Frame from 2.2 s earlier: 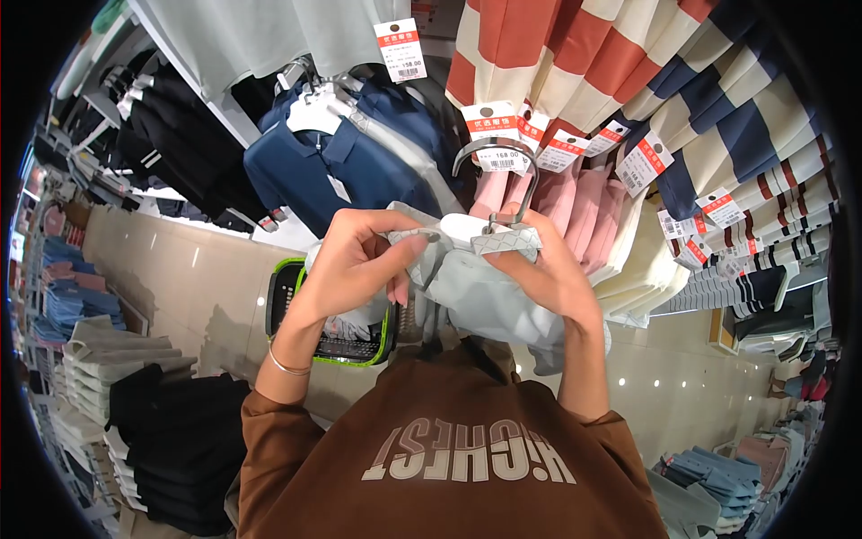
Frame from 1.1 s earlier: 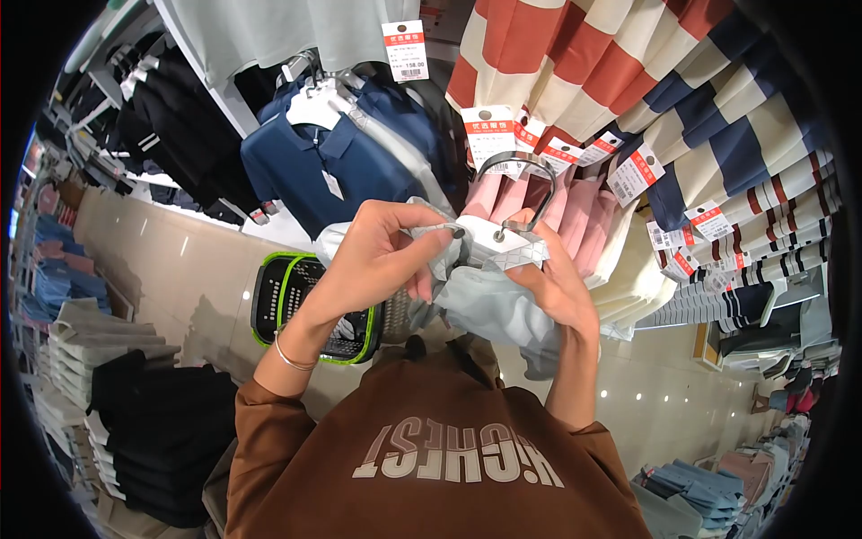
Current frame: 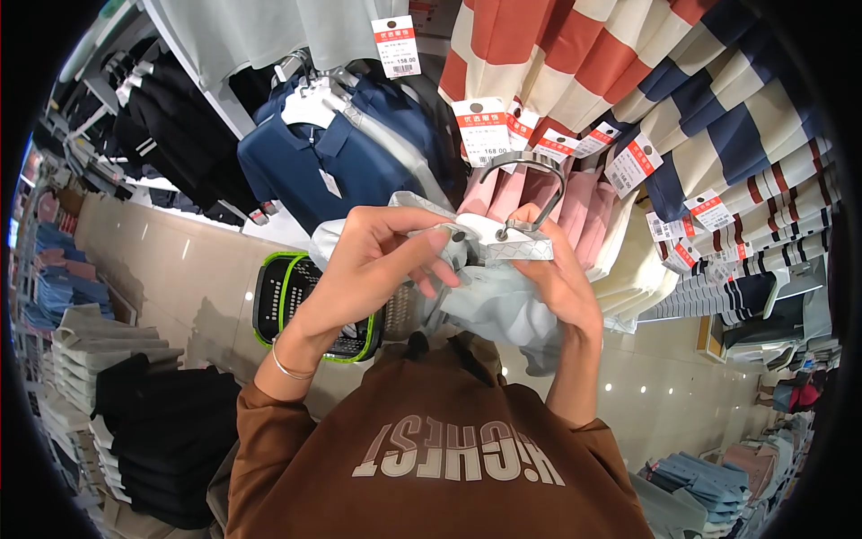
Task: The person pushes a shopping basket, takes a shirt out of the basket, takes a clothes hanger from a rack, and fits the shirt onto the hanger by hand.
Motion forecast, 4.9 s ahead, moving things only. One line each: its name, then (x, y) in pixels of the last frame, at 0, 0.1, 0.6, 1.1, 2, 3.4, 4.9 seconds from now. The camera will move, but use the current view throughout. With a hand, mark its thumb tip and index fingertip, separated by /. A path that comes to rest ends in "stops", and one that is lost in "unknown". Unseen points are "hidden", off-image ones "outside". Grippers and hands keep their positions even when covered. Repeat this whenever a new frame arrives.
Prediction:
light grey collared shirt: (485, 294) (485, 293) (487, 281) (500, 280) (550, 310) (683, 339) (689, 350)
white hanger with metal hook: (496, 229) (499, 231) (507, 227) (526, 222) (557, 260) (680, 288) (688, 313)
left hand: (444, 232)/(461, 235) (437, 230)/(455, 233) (419, 243)/(428, 238) (427, 234)/(432, 228) (532, 267)/(541, 264) (689, 324)/(690, 315) (692, 317)/(693, 311)
right hand: (504, 261)/(516, 241) (510, 257)/(517, 239) (529, 250)/(528, 231) (547, 246)/(545, 226) (561, 287)/(571, 264) (696, 304)/(679, 297) (719, 316)/(687, 322)

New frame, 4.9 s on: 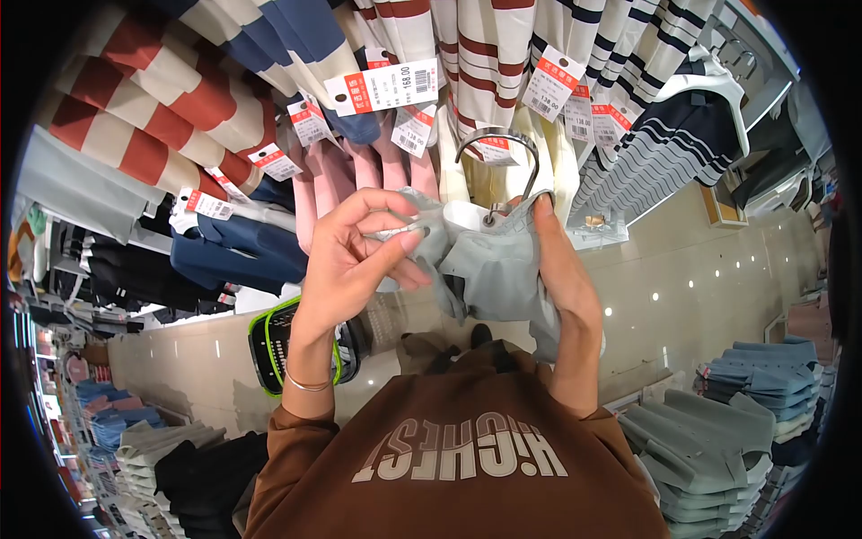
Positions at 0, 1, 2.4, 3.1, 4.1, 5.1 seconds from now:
light grey collared shirt: (485, 269) (521, 279) (478, 249) (588, 224) (621, 221) (632, 218)
white hanger with metal hook: (480, 216) (495, 230) (493, 200) (599, 175) (617, 182) (624, 176)
left hand: (409, 232)/(422, 220) (494, 279)/(479, 266) (448, 231)/(461, 225) (573, 226)/(566, 219) (611, 219)/(592, 185) (638, 233)/(636, 188)
right hand: (543, 189)/(505, 224) (518, 252)/(524, 237) (489, 248)/(529, 191) (593, 216)/(620, 168) (619, 217)/(627, 181) (626, 208)/(633, 187)

